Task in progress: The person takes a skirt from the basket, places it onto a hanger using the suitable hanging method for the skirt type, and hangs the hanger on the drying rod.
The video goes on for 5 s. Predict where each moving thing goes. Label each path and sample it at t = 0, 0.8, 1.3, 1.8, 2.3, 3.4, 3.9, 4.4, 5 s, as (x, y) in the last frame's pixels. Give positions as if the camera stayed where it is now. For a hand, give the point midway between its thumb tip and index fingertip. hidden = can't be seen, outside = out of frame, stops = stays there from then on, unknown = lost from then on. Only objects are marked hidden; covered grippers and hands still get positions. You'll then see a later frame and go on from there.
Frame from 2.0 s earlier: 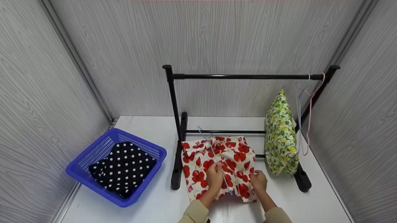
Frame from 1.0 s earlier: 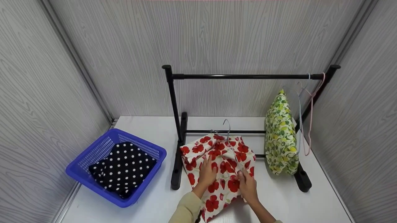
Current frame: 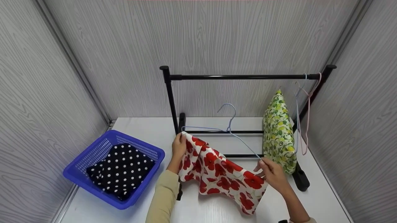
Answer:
red floral garment: (218, 172) (222, 174) (223, 168) (236, 157) (251, 142) (265, 133) (267, 135) stops
light blue wire hanger: (229, 131) (230, 131) (231, 130) (244, 119) (267, 105) (296, 96) (296, 97) (293, 100) (293, 103)
left hand: (182, 130) (179, 122) (177, 128) (180, 146) (181, 162) (178, 170) stops
right hand: (256, 162) (259, 162) (261, 160) (268, 153) (278, 142) (286, 129) (288, 130) (292, 128) (296, 141)

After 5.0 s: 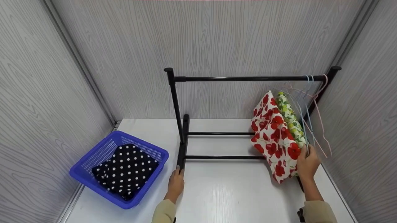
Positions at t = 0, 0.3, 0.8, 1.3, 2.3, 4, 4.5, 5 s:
left hand: (180, 170) (180, 170) (180, 170) (179, 167) (137, 167) (124, 180) (121, 180) (118, 167)
right hand: (302, 143) (301, 150) (305, 166) (303, 175) (303, 180) stops

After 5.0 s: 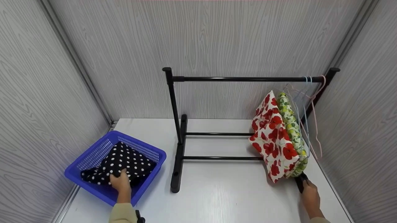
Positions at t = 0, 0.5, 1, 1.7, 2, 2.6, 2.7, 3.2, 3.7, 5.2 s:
black polka dot garment: (122, 165) (128, 149) (152, 139) (182, 150) (193, 154) (206, 162) (206, 162) (209, 161) (210, 161) (224, 167)
left hand: (114, 168) (120, 144) (141, 133) (170, 139) (181, 142) (198, 148) (201, 148) (201, 152) (193, 160) (188, 176)
right hand: (302, 180) (303, 180) (303, 181) (291, 182) (267, 177) (230, 161) (225, 161) (221, 159) (233, 158) (246, 183)

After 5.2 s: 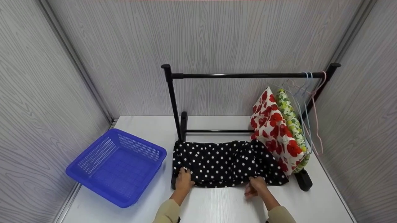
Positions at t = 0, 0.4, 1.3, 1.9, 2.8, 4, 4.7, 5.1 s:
black polka dot garment: (225, 164) (225, 163) (225, 161) (225, 160) (222, 157) (216, 150) (217, 157) (218, 161)
left hand: (189, 173) (188, 170) (188, 164) (196, 149) (176, 153) (161, 102) (174, 113) (173, 119)
right hand: (247, 179) (250, 170) (254, 164) (207, 162) (229, 119) (266, 121) (260, 131) (259, 134)

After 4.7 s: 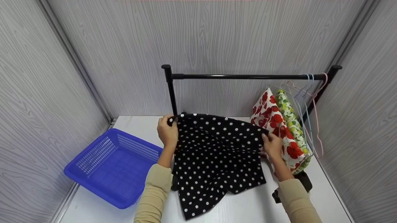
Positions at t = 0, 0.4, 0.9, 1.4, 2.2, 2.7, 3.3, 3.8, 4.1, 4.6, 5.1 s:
black polka dot garment: (217, 160) (218, 164) (219, 160) (222, 169) (220, 166) (223, 163) (210, 165) (206, 164) stops
left hand: (173, 115) (171, 121) (174, 131) (179, 174) (180, 182) (189, 165) (178, 175) (232, 180) (231, 181) (227, 172) (226, 171)
right hand: (260, 133) (259, 136) (252, 138) (264, 169) (262, 176) unknown

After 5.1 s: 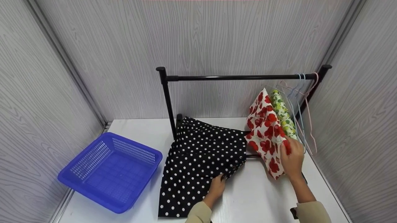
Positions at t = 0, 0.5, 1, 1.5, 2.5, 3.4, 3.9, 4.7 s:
pink wire hanger: (308, 105) (308, 105) (307, 106) (309, 104) (318, 107) (294, 137) (269, 141) (258, 137)
left hand: (222, 171) (223, 172) (224, 174) (224, 175) (224, 175) (219, 166) (211, 158) (206, 155)
right hand: (281, 137) (311, 131) (308, 132) (308, 131) (304, 137) (277, 172) (263, 166) (256, 164)

